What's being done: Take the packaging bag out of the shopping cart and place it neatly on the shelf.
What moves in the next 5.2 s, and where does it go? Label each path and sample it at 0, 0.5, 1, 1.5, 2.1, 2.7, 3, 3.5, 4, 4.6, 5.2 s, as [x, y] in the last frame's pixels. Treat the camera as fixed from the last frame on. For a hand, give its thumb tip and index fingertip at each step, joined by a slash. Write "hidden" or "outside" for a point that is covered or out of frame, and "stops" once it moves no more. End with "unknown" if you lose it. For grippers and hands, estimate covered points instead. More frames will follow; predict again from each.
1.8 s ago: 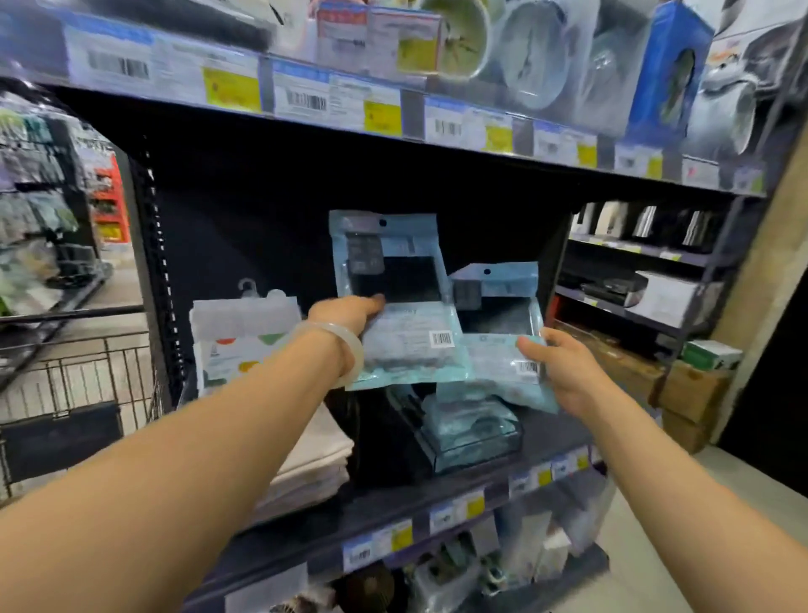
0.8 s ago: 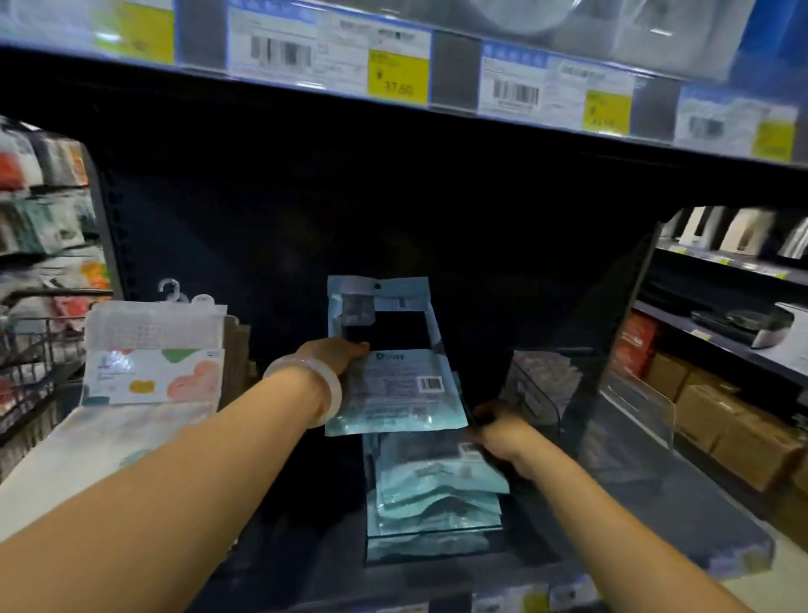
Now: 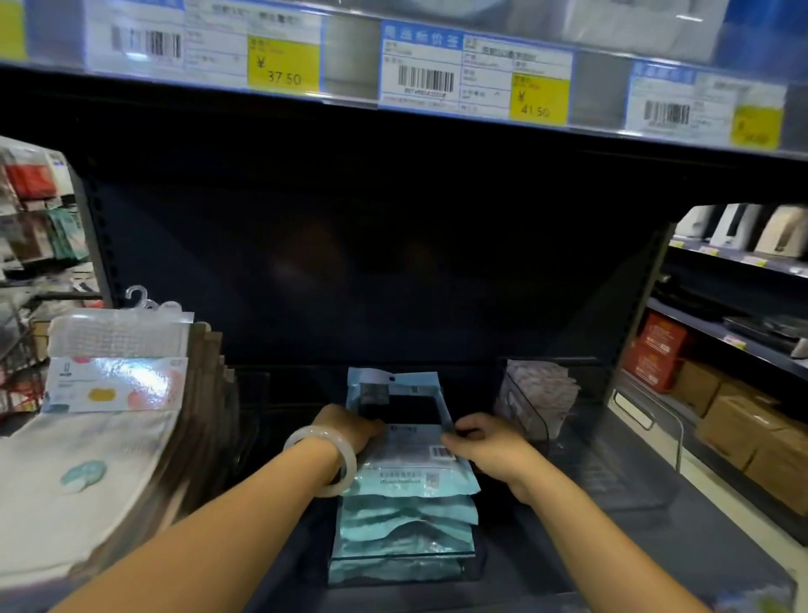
light blue packaging bag: [404, 432] [409, 440] [361, 447] hidden hidden hidden hidden hidden hidden hidden hidden
light blue packaging bag: hidden hidden hidden [114, 490] [114, 490] [114, 490] [114, 490] [114, 490] [100, 500] [73, 457] [24, 465]
light blue packaging bag: hidden hidden hidden hidden hidden [116, 461] [116, 461] [116, 461] [116, 461] [112, 472] [107, 483]
left hand: [379, 419]/[364, 429] [382, 392]/[348, 370] [168, 374]/[154, 310] outside outside outside outside [3, 486]/[12, 478] [17, 483]/[24, 478] [44, 446]/[38, 455] [18, 457]/[12, 454]
right hand: [440, 432]/[444, 428] [439, 407]/[452, 386] [186, 383]/[220, 329] outside outside outside outside/[23, 468] [93, 489]/[112, 477] [109, 489]/[116, 491] [71, 457]/[88, 452] [95, 485]/[126, 477]

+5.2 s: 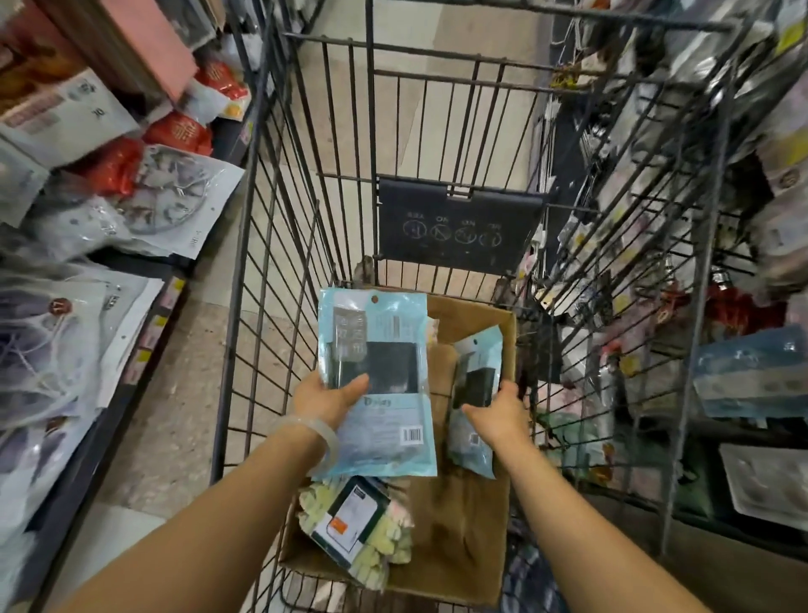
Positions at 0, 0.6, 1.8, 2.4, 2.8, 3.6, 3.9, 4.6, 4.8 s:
light blue packaging bag: [475, 399] [480, 382] hidden hidden hidden hidden hidden hidden hidden
right hand: [463, 405]/[493, 389] [490, 395]/[499, 378] unknown

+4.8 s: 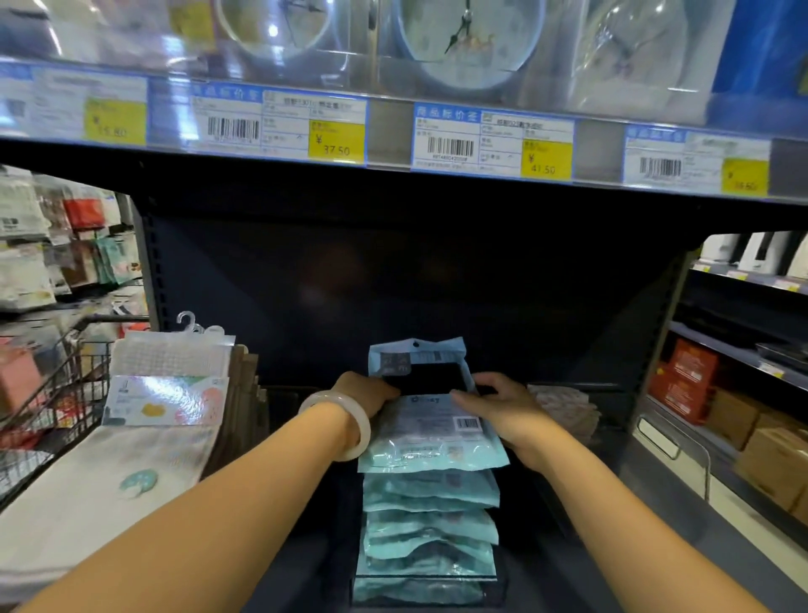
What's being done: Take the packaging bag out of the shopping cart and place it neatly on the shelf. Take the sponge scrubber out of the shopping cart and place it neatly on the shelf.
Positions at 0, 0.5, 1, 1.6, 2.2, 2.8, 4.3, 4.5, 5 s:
light blue packaging bag: [427, 404] [430, 435] [403, 425] stops
yellow striped sponge scrubber pack: hidden hidden hidden [18, 561] [18, 561] [18, 561] [71, 475] [60, 447] [39, 473]
left hand: [395, 390]/[387, 396] [390, 401]/[378, 410] [348, 393]/[326, 347] outside outside outside [20, 460]/[26, 464] [37, 429]/[49, 439] [30, 450]/[30, 467]
right hand: [447, 393]/[459, 380] [456, 414]/[466, 410] [389, 360]/[397, 330] outside outside outside [51, 466]/[73, 464] [41, 432]/[66, 447] [50, 534]/[70, 529]

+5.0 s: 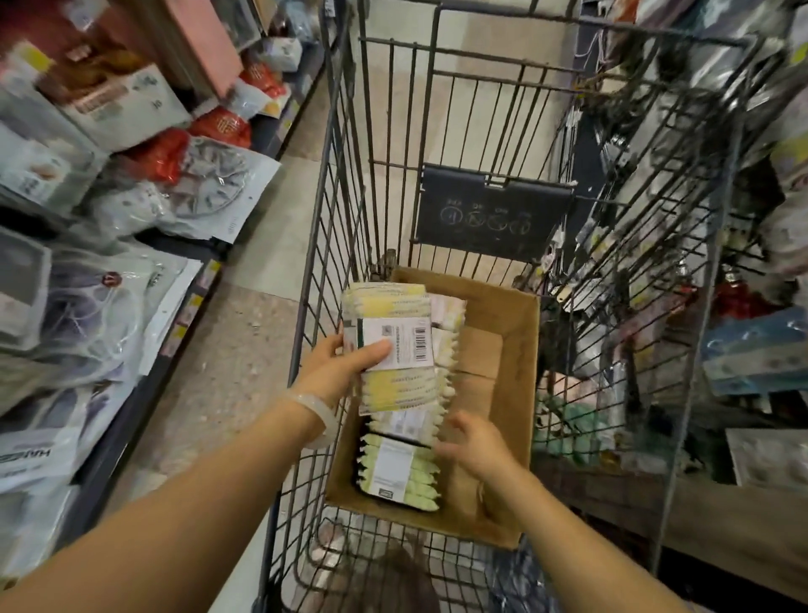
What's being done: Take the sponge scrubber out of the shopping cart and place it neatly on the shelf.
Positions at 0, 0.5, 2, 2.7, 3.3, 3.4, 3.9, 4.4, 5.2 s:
yellow striped sponge scrubber pack: [391, 346] [390, 360] outside hidden hidden hidden hidden hidden hidden
green sponge scrubber pack: [398, 471] [391, 467] outside hidden hidden hidden hidden hidden hidden
left hand: [397, 342]/[376, 334] [389, 357]/[349, 338] outside/[317, 570] unknown
right hand: [432, 443]/[440, 418] [414, 497]/[412, 435] outside unknown

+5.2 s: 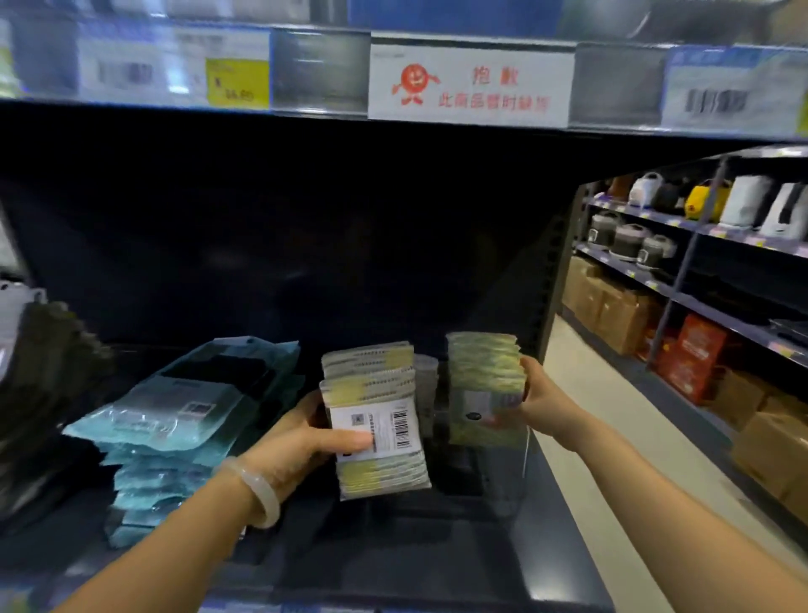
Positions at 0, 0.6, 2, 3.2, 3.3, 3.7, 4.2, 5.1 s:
yellow striped sponge scrubber pack: [375, 421] [361, 392] [341, 391] [338, 395] [338, 397] [344, 387] [407, 355] [437, 336]
green sponge scrubber pack: [486, 389] [468, 401] [460, 389] [470, 403] stops
left hand: [376, 467]/[370, 396] [361, 426]/[359, 375] [336, 423]/[341, 375] [332, 425]/[338, 379] [330, 424]/[336, 378] [340, 423]/[343, 371] [412, 378]/[402, 341] [428, 366]/[403, 331]
right hand: [486, 423]/[499, 362] [461, 429]/[479, 375] [452, 398]/[456, 352] [425, 427]/[424, 389] [424, 422]/[422, 384] [421, 402]/[424, 369] [434, 382]/[432, 339] [458, 355]/[459, 316]

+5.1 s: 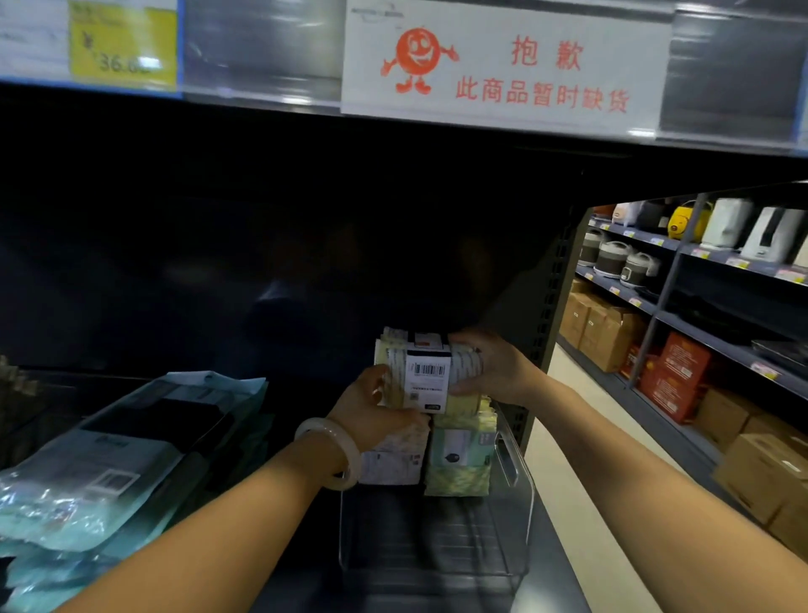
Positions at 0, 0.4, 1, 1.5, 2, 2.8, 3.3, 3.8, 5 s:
left hand: [417, 412]/[388, 367] [415, 435]/[394, 376] [386, 481]/[381, 387] outside unknown
right hand: [450, 395]/[451, 348] [455, 405]/[457, 335] [417, 485]/[410, 401] outside unknown

